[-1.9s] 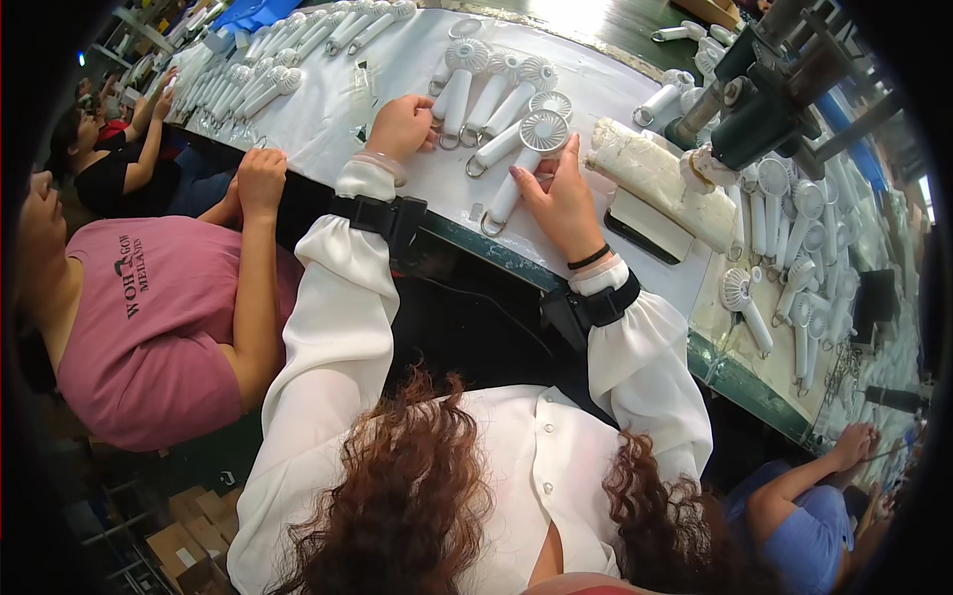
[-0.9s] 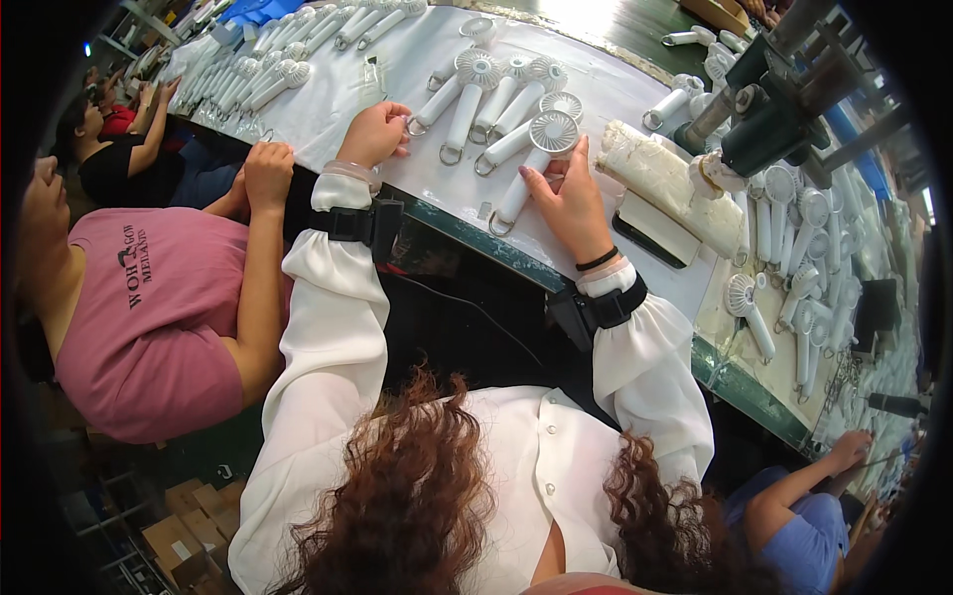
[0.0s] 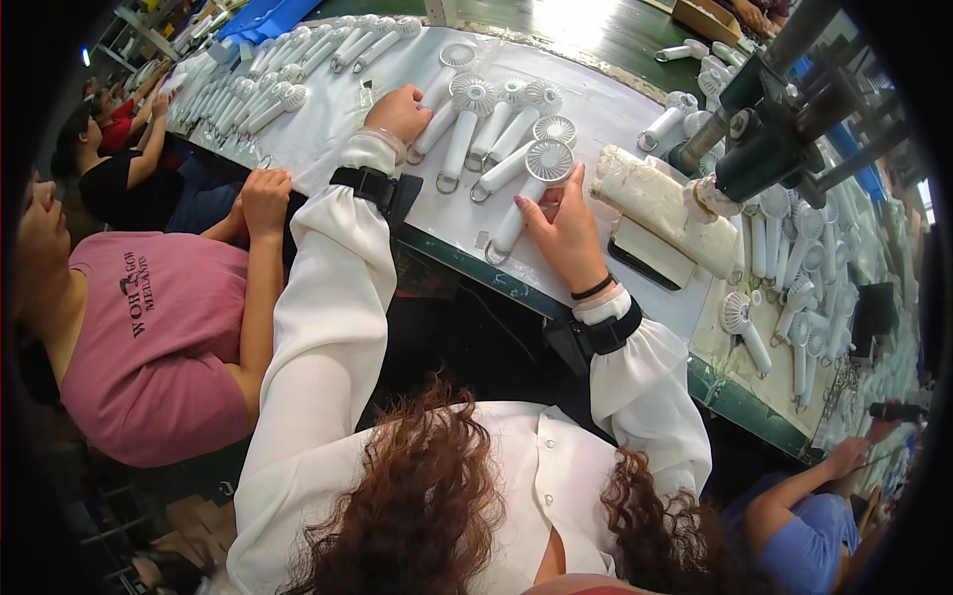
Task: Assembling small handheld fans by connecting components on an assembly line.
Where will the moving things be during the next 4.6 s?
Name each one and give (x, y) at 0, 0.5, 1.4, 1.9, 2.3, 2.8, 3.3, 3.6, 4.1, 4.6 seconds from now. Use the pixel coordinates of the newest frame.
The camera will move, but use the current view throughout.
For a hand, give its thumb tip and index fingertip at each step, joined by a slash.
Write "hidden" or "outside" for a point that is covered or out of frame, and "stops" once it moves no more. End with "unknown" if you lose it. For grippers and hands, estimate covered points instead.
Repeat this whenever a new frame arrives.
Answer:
white handheld fan with ring: (529, 195) (527, 192) (524, 187) (530, 166) (536, 172) stops
slim metal tweezers: hidden hidden (623, 289) (623, 289) (611, 266) (628, 279) (621, 274) (613, 275) (613, 269) (622, 284)
left hand: (427, 111)/(418, 98) (464, 158)/(463, 122) (502, 215)/(501, 189) (507, 187)/(500, 163) (530, 231)/(528, 217) (536, 236)/(538, 230) stops
right hand: (519, 203)/(582, 166) (517, 200)/(581, 164) (510, 217)/(560, 170) (614, 316)/(621, 296) (629, 299)/(634, 289) (647, 315)/(652, 300) (635, 314)/(640, 298) (626, 317)/(629, 295) (618, 310)/(622, 285) (635, 322)/(634, 300)

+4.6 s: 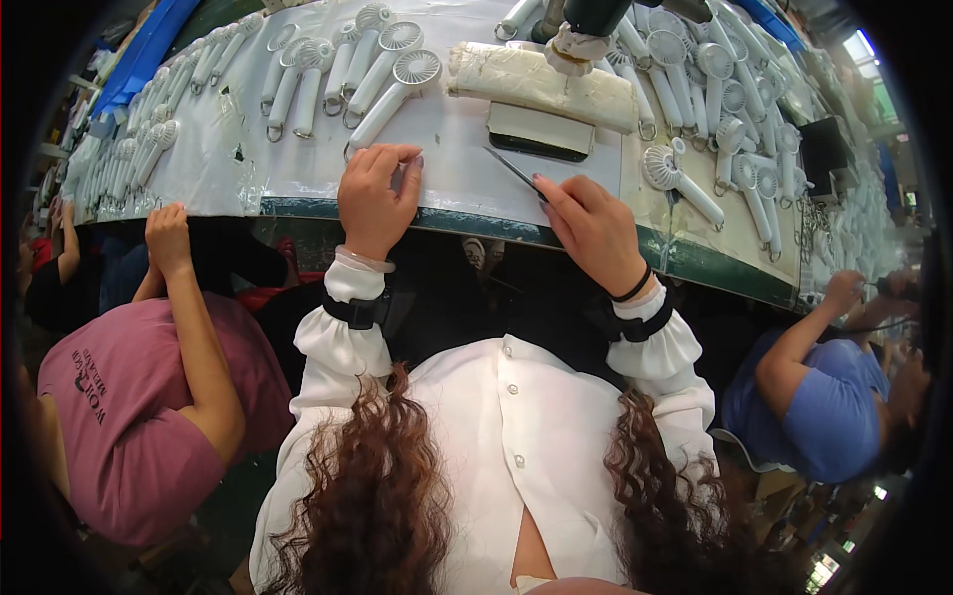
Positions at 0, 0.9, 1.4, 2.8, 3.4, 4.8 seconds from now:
slim metal tweezers: (518, 174) (557, 173) (529, 182) (495, 152) (456, 131) (456, 131)
left hand: (415, 161)/(415, 154) (416, 162)/(414, 157) (416, 160)/(414, 152) (416, 159)/(414, 154) (474, 214)/(473, 209) (531, 206)/(539, 189)
right hand: (550, 209)/(538, 186) (598, 202)/(581, 180) (571, 197)/(571, 184) (531, 185)/(534, 172) (459, 333)/(452, 312) (662, 165)/(664, 147)

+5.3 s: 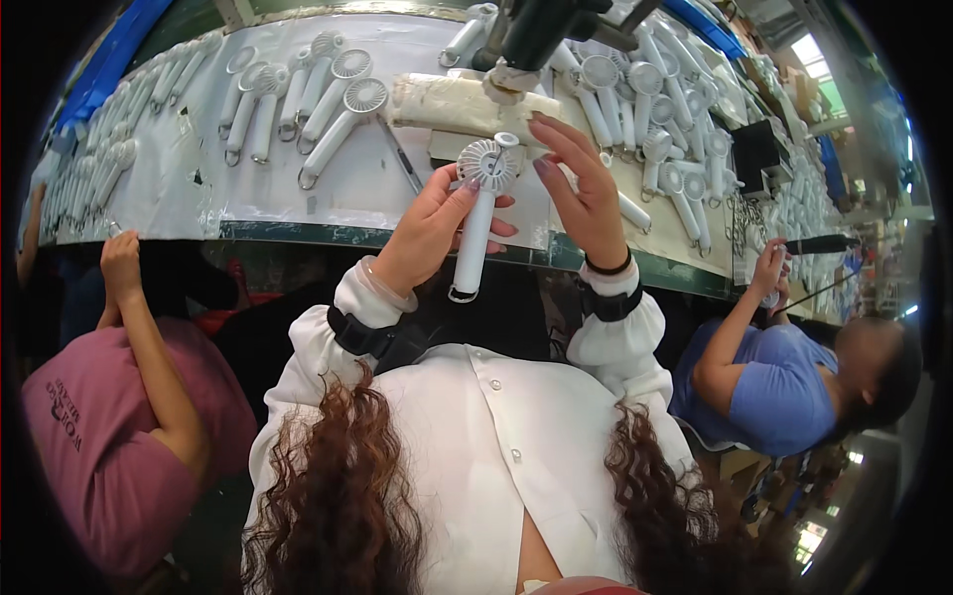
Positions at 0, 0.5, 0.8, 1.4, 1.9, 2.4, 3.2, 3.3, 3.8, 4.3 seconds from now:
white handheld fan with center cap: (479, 210) (458, 223) (458, 227) (458, 230) (447, 231) (447, 231) (447, 234) (445, 233) (444, 234) (441, 227)
left hand: (468, 183)/(484, 175) (476, 184)/(476, 187) (472, 185)/(474, 190) (478, 187)/(476, 193) (454, 187)/(463, 191) (452, 187)/(465, 188) (450, 192)/(465, 191) (449, 192)/(464, 191) (447, 193)/(462, 191) (458, 198)/(461, 186)
right hand: (546, 163)/(541, 129) (506, 167)/(492, 149) (498, 171)/(484, 155) (498, 177)/(486, 161) (484, 184)/(473, 166) (485, 198)/(474, 180) (490, 197)/(477, 178) (489, 201)/(475, 181) (489, 206)/(471, 187) (487, 209)/(463, 184)

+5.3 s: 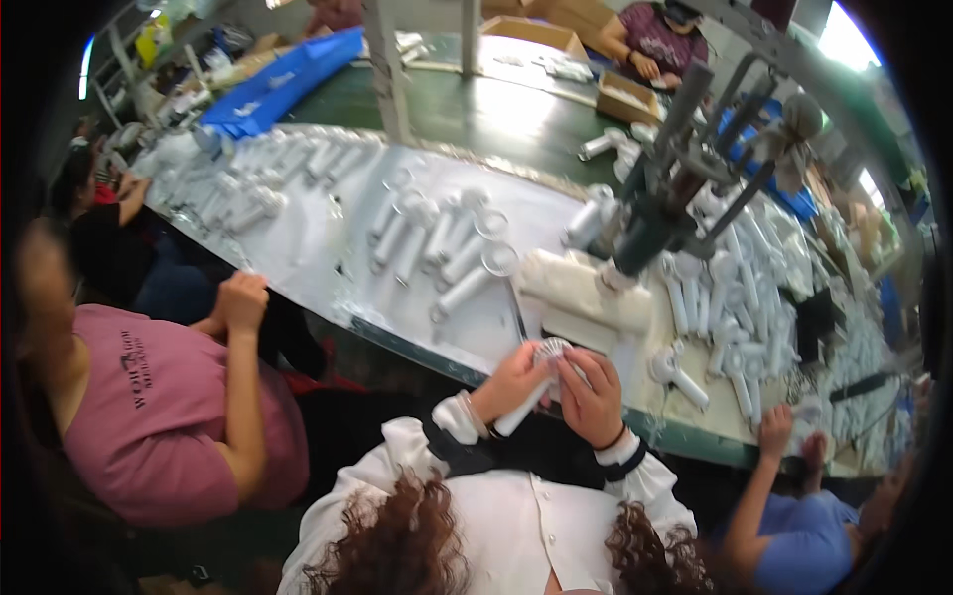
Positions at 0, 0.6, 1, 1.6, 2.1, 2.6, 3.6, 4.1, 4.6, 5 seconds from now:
white handheld fan with center cap: (533, 385) (531, 373) (535, 374) (558, 363) (565, 313) (585, 311) (582, 330) (563, 351) (577, 370) (579, 370)
left hand: (552, 357)/(556, 354) (549, 346)/(552, 340) (559, 352)/(555, 342) (548, 384)/(543, 338) (563, 337)/(553, 310) (591, 333)/(575, 309) (580, 349)/(572, 324) (556, 380)/(563, 355) (563, 393)/(572, 361) (567, 398)/(571, 362)
right hand: (570, 379)/(563, 359) (569, 354)/(571, 331) (576, 344)/(566, 323) (588, 325)/(574, 312) (740, 269)/(733, 245) (844, 171)/(800, 118) (826, 319)/(812, 240) (678, 354)/(672, 337) (608, 378)/(617, 333) (605, 358)/(614, 332)

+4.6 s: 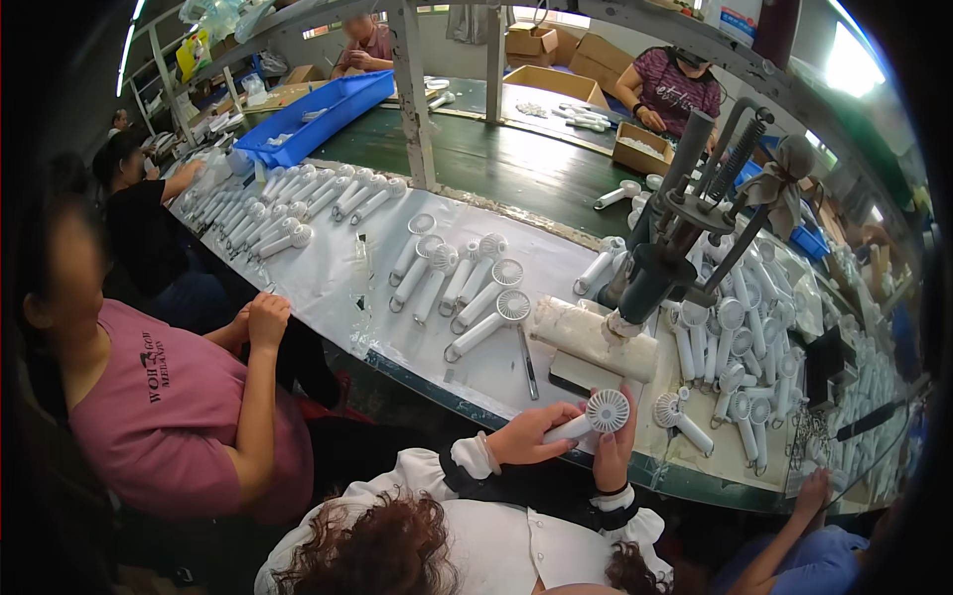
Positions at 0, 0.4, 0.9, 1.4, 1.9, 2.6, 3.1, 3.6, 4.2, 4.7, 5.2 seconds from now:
white handheld fan with center cap: (582, 422) (584, 422) (584, 431) (589, 426) (590, 428) (583, 430) (571, 406) (566, 411) (555, 420) (494, 354) (474, 311)
left hand: (568, 444)/(578, 414) (571, 449)/(577, 415) (572, 456)/(576, 424) (576, 453)/(579, 422) (576, 455)/(580, 424) (573, 454)/(576, 425) (558, 419)/(564, 406) (559, 422)/(559, 409) (543, 436)/(550, 415) (488, 368)/(483, 345) (477, 323)/(466, 305)
right hand: (610, 430)/(623, 388) (610, 411)/(620, 386) (614, 415)/(617, 396) (625, 412)/(628, 389) (627, 415)/(628, 392) (628, 412)/(618, 390) (625, 395)/(609, 371) (608, 393)/(594, 376) (606, 411)/(605, 389) (609, 417)/(602, 397) (610, 412)/(599, 395)

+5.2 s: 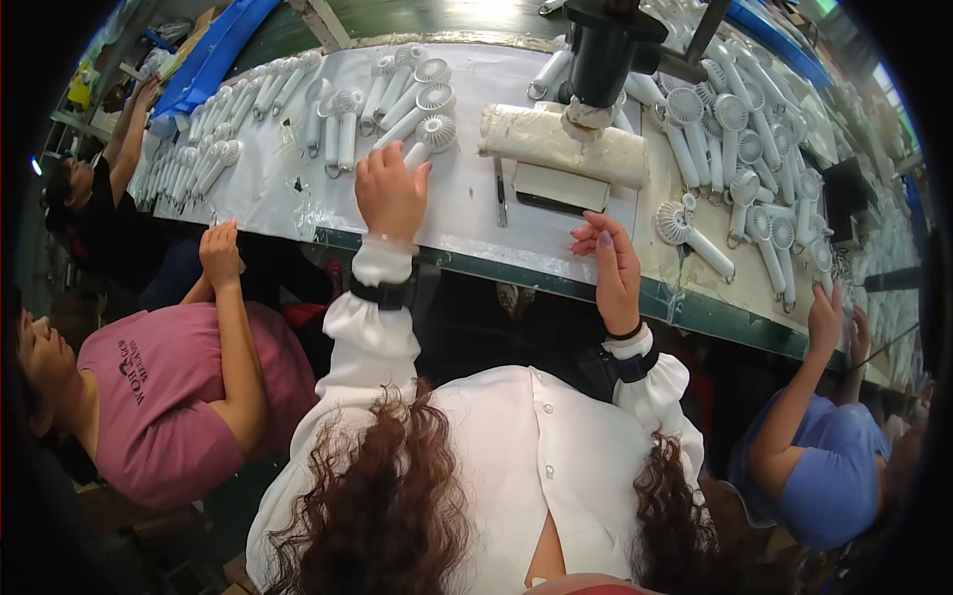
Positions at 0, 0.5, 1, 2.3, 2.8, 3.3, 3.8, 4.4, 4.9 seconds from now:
white handheld fan with loose cap: (694, 239) (694, 239) (694, 239) (611, 253) (587, 294) (580, 297) stops
left hand: (429, 165)/(411, 149) (513, 240)/(507, 241) (571, 280)/(564, 275) (607, 241)/(606, 220) (603, 271)/(605, 257) (608, 273)/(604, 267) (601, 272)/(603, 266) (592, 268)/(601, 264) (595, 266)/(600, 269)
right hand: (605, 238)/(589, 218) (590, 261)/(580, 251) (637, 268)/(629, 262) (631, 283)/(649, 262) (636, 276)/(638, 252) (627, 281)/(625, 265) (620, 280)/(616, 267) stops

